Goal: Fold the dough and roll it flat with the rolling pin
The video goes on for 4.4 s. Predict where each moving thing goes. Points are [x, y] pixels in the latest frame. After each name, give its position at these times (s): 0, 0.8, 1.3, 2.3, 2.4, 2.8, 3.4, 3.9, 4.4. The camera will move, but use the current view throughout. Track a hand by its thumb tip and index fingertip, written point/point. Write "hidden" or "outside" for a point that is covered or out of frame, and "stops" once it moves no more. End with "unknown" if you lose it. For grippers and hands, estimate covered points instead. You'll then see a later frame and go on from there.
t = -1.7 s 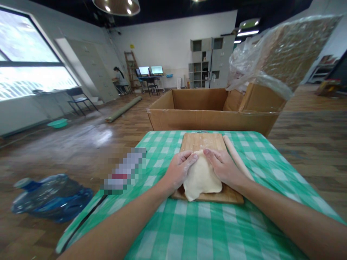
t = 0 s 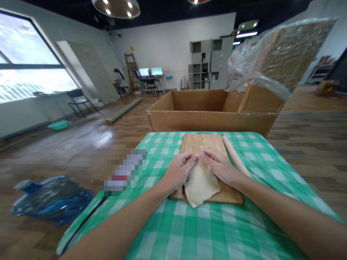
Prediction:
pale flattened dough sheet: [201, 183] [202, 184] [200, 180] [195, 173] [195, 171] [197, 157] [199, 156] [196, 153] [199, 154]
left hand: [200, 157]/[198, 165] [202, 163]/[200, 168] [201, 159]/[196, 165] [197, 155]/[193, 160] [196, 154]/[194, 156] [196, 157]/[197, 154] [197, 157]/[196, 152] [194, 154]/[195, 147] [195, 152]/[198, 152]
right hand: [198, 155]/[200, 165] [198, 156]/[200, 167] [198, 155]/[200, 164] [195, 165]/[200, 176] [196, 165]/[201, 175] [196, 165]/[200, 174] [195, 173]/[197, 176] [201, 154]/[200, 152] [200, 154]/[198, 151]

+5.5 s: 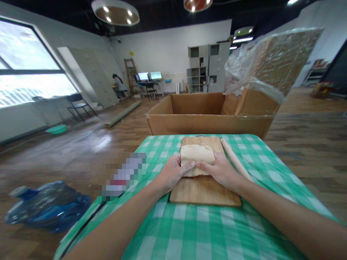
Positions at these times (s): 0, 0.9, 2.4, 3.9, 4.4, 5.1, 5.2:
left hand: [199, 165]/[200, 157] [193, 155]/[191, 156] [195, 159]/[198, 167] [199, 167]/[200, 163] [197, 163]/[197, 159] [188, 153]/[193, 159] [186, 151]/[191, 157]
right hand: [196, 164]/[195, 154] [196, 160]/[198, 166] [197, 161]/[196, 163] [195, 167]/[194, 160] [196, 164]/[195, 162] [198, 156]/[197, 165] [199, 155]/[196, 164]

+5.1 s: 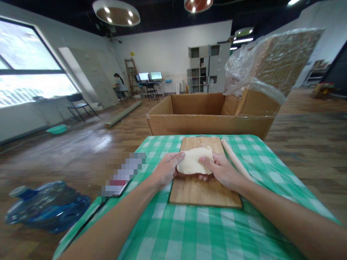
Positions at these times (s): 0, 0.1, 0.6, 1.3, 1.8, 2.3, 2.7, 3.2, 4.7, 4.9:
left hand: [188, 153]/[193, 160] [186, 152]/[192, 158] [191, 159]/[193, 156] [200, 166]/[200, 159] [192, 160]/[194, 167] [186, 154]/[191, 159] [191, 162]/[193, 157] [197, 166]/[197, 160] [197, 163]/[197, 164] [197, 166]/[196, 165]
right hand: [199, 157]/[197, 165] [199, 156]/[197, 164] [200, 156]/[196, 164] [197, 166]/[198, 167] [198, 162]/[197, 166] [201, 155]/[200, 165] [198, 160]/[196, 160] [197, 168]/[196, 161] [196, 168]/[197, 165] [197, 166]/[195, 158]

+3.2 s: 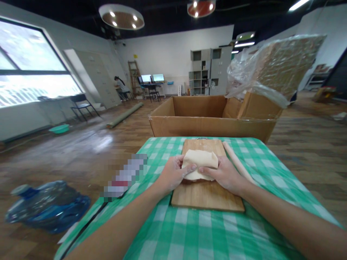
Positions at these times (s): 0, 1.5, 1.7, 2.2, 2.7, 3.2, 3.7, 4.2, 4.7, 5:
left hand: [199, 168]/[199, 163] [199, 166]/[199, 167] [200, 168]/[198, 167] [200, 168]/[200, 170] [192, 160]/[195, 167] [191, 158]/[196, 159] [195, 165]/[196, 160] [202, 171]/[202, 164] [198, 166]/[197, 169] [194, 162]/[197, 165]
right hand: [200, 170]/[198, 163] [198, 171]/[199, 168] [199, 168]/[198, 161] [200, 168]/[198, 161] [201, 164]/[199, 166] [202, 162]/[203, 172] [203, 161]/[203, 172] [199, 170]/[201, 176] [200, 168]/[198, 169] [201, 165]/[200, 168]

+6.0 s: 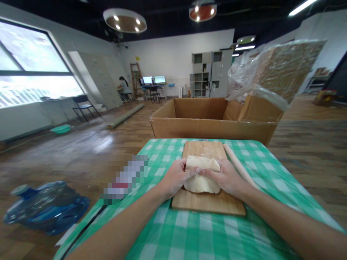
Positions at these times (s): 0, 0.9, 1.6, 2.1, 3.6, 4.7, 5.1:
pale flattened dough sheet: [202, 174] [200, 171] [196, 168] [199, 174] [197, 172] [203, 179] [202, 181]
left hand: [203, 171]/[204, 166] [195, 163]/[196, 168] [189, 156]/[193, 160] [202, 170]/[200, 164] [193, 159]/[197, 163] [203, 169]/[203, 170] [203, 170]/[201, 173]
right hand: [202, 171]/[201, 171] [202, 166]/[206, 175] [206, 160]/[207, 174] [203, 167]/[202, 171] [205, 161]/[204, 173] [202, 169]/[204, 172] [201, 169]/[202, 170]

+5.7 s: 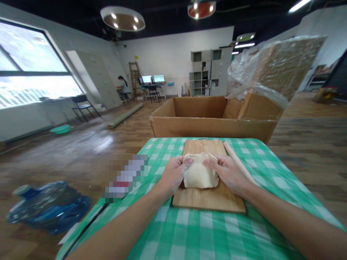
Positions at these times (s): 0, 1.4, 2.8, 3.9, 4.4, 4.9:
pale flattened dough sheet: [200, 171] [202, 178] [196, 174] [196, 171] [204, 184] [203, 187]
left hand: [196, 159]/[199, 164] [202, 167]/[202, 168] [189, 156]/[193, 164] [193, 157]/[194, 161] [204, 167]/[198, 169] [202, 165]/[196, 170]
right hand: [205, 161]/[204, 169] [202, 166]/[202, 167] [205, 162]/[204, 170] [206, 160]/[205, 169] [201, 167]/[205, 175] [200, 167]/[203, 176]

